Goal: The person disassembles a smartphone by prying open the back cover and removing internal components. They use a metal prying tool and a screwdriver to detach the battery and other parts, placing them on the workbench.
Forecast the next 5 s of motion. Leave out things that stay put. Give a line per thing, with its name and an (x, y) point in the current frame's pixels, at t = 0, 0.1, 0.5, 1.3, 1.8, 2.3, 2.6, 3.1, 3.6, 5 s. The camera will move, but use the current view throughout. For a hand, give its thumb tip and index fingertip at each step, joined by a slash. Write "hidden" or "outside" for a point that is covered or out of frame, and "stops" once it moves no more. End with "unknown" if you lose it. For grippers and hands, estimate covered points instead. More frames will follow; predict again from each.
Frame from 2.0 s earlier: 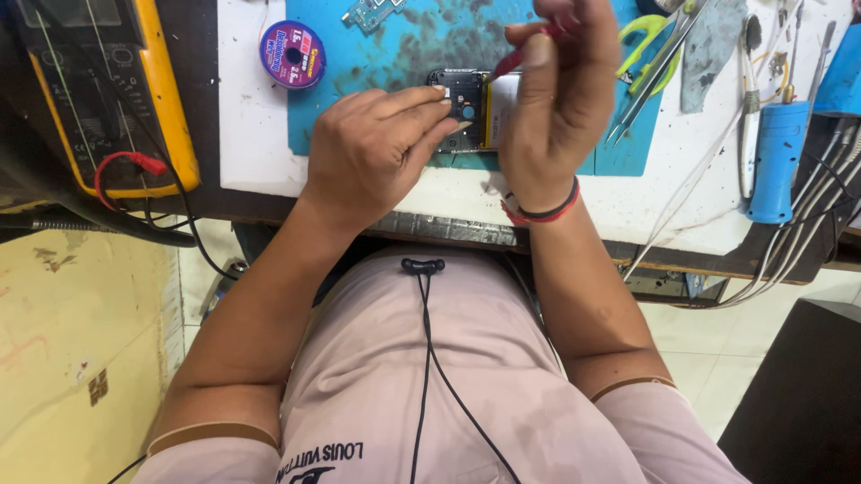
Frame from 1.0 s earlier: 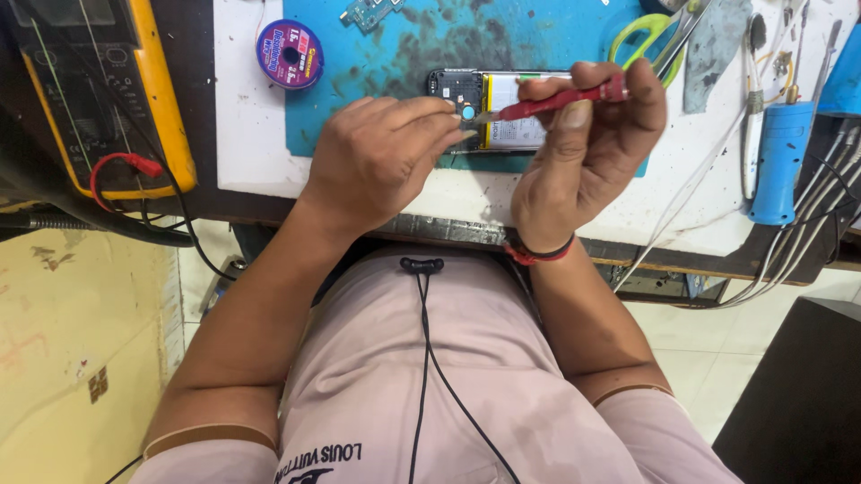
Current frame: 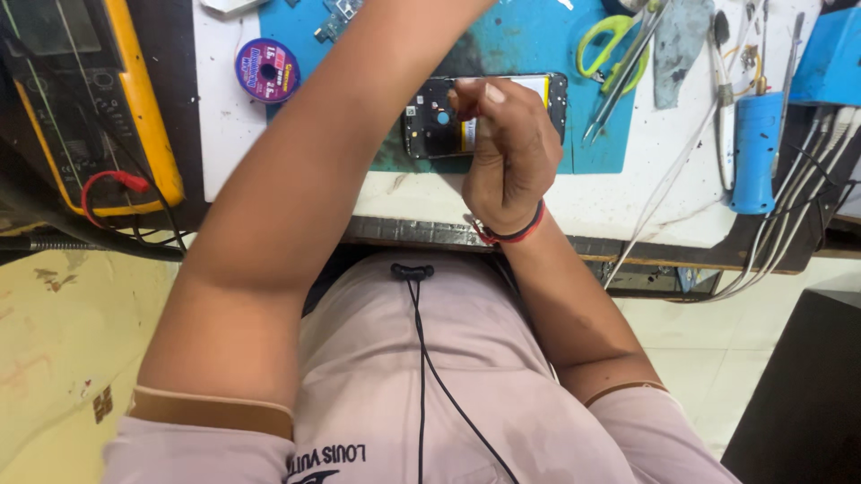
red precision screwdriver: (467, 110) (467, 110) (475, 105) (474, 94) (512, 100) (505, 127) (466, 159) (457, 143) (460, 135) (501, 133)
right hand: (478, 113)/(482, 88) (472, 113)/(482, 90) (483, 111)/(483, 81) (487, 94)/(493, 51) (535, 106)/(583, 67) (519, 134)/(556, 97) (456, 164)/(475, 157) (469, 138)/(470, 123) (482, 141)/(478, 114) (514, 141)/(559, 105)

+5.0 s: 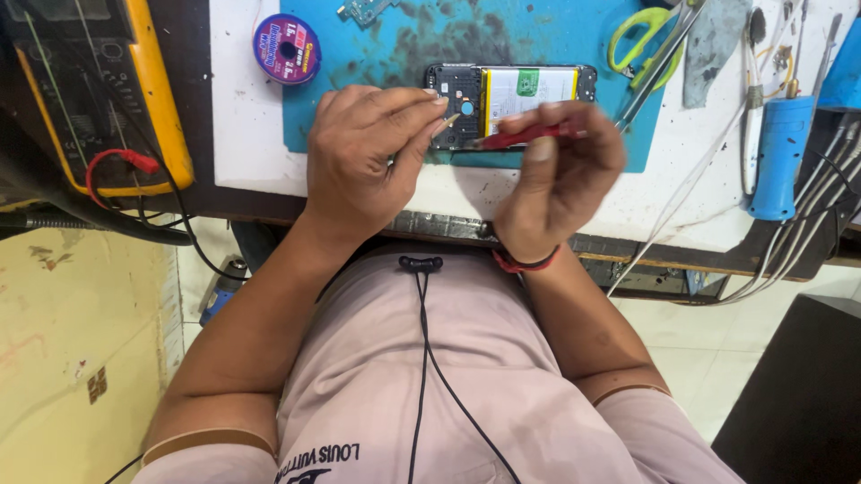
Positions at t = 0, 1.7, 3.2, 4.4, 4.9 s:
red precision screwdriver: (530, 134) (476, 155) (483, 141) (455, 131) (462, 125)
right hand: (542, 142)/(594, 109) (482, 167)/(487, 150) (499, 152)/(529, 119) (467, 139)/(466, 112) (467, 136)/(483, 101)

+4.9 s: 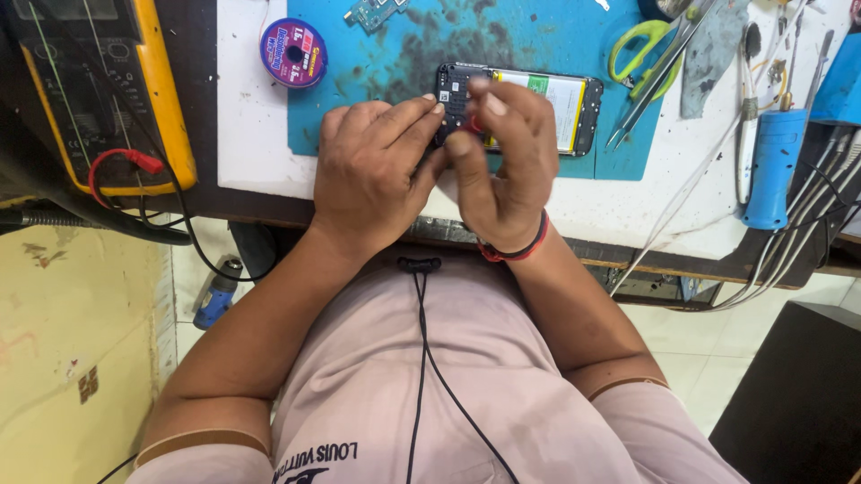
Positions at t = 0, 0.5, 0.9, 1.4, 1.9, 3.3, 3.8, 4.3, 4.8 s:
red precision screwdriver: (474, 124) (530, 102) (476, 124) hidden hidden (498, 84) (505, 76) (512, 69) (519, 62)
left hand: (444, 155)/(437, 112) (449, 145)/(444, 129) (445, 148)/(441, 132) (444, 149)/(442, 133) (446, 149)/(447, 132) (448, 145)/(446, 127) (442, 142)/(444, 128) (446, 141)/(446, 123) (436, 135)/(433, 113)
right hand: (477, 135)/(495, 100) (538, 114)/(590, 79) (475, 129)/(505, 113) (466, 102)/(465, 71) (475, 99)/(471, 71) (487, 90)/(513, 70) (458, 77)/(453, 45) (478, 65)/(476, 29) (528, 63)/(569, 14)

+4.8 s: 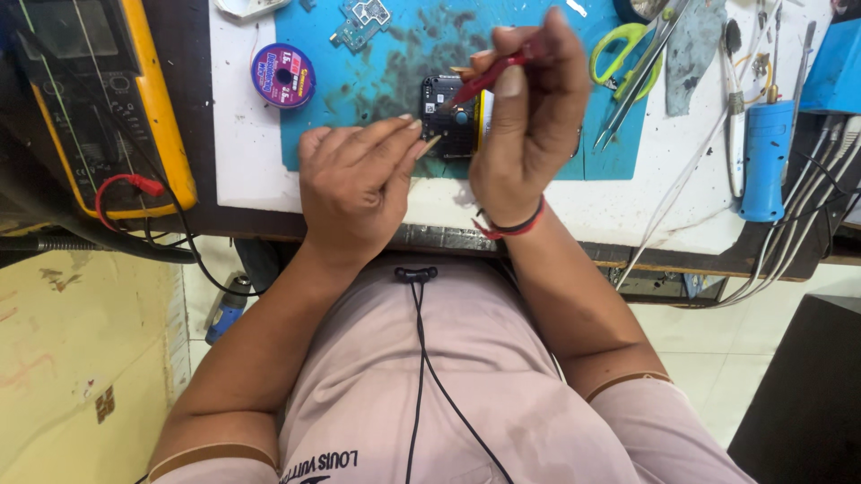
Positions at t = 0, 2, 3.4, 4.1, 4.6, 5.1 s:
red precision screwdriver: (495, 73) hidden (496, 131) (524, 125) (552, 134) (515, 156)
left hand: (422, 146)/(417, 125) outside (399, 100)/(382, 122) (452, 156)/(444, 135) unknown
right hand: (505, 72)/(540, 24) (438, 77)/(438, 41) (505, 135)/(545, 101) (540, 135)/(592, 105) (574, 119)/(589, 73) (504, 164)/(481, 134)

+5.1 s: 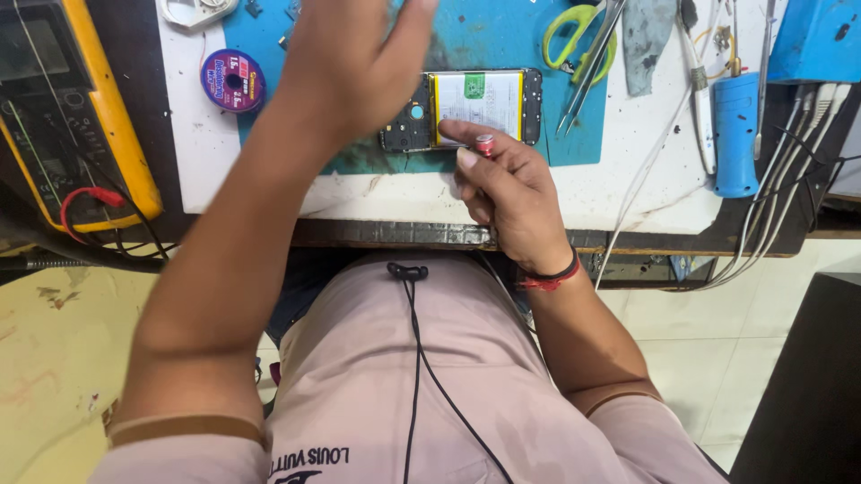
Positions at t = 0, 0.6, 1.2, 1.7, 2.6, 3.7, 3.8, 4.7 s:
red precision screwdriver: (484, 145) (419, 98) (416, 105) hidden hidden hidden (384, 101) (417, 79)
right hand: (472, 154)/(450, 125) (425, 92)/(461, 62) (413, 108)/(443, 85) (376, 127)/(396, 111) (368, 127)/(368, 109) (390, 107)/(380, 77) (395, 108)/(385, 75) (439, 83)/(472, 28)

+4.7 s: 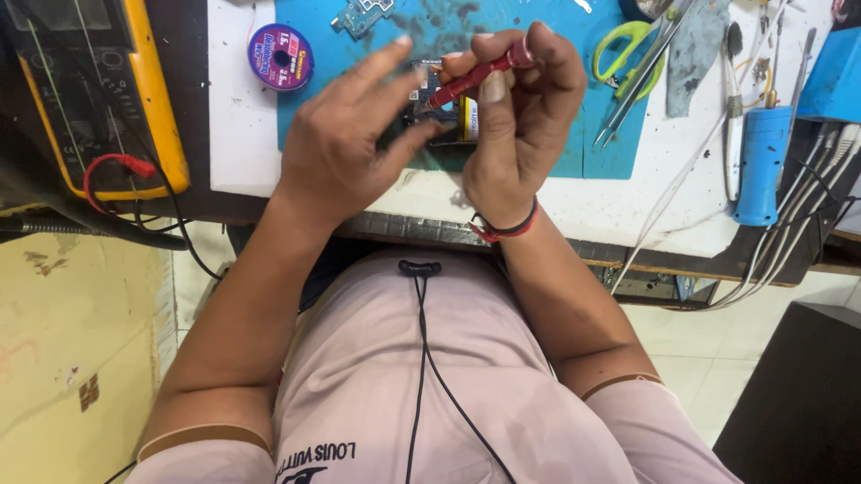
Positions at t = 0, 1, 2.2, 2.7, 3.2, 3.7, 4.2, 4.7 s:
red precision screwdriver: (474, 78) (522, 133) hidden (588, 126) (560, 155) (565, 125) (542, 188) (540, 169)
opened smartphone with exposed battery: (484, 105) (490, 100) (489, 101) (489, 101) (489, 101) (490, 96) (452, 184) (459, 198)
left hand: (434, 127)/(413, 64) (437, 136)/(414, 132) (389, 94)/(386, 115) (510, 21)/(487, 15) outside/(432, 1) (428, 169)/(446, 140) (473, 200)/(492, 166) (480, 214)/(498, 191)
right hand: (495, 84)/(542, 31) (503, 99)/(469, 98) unknown

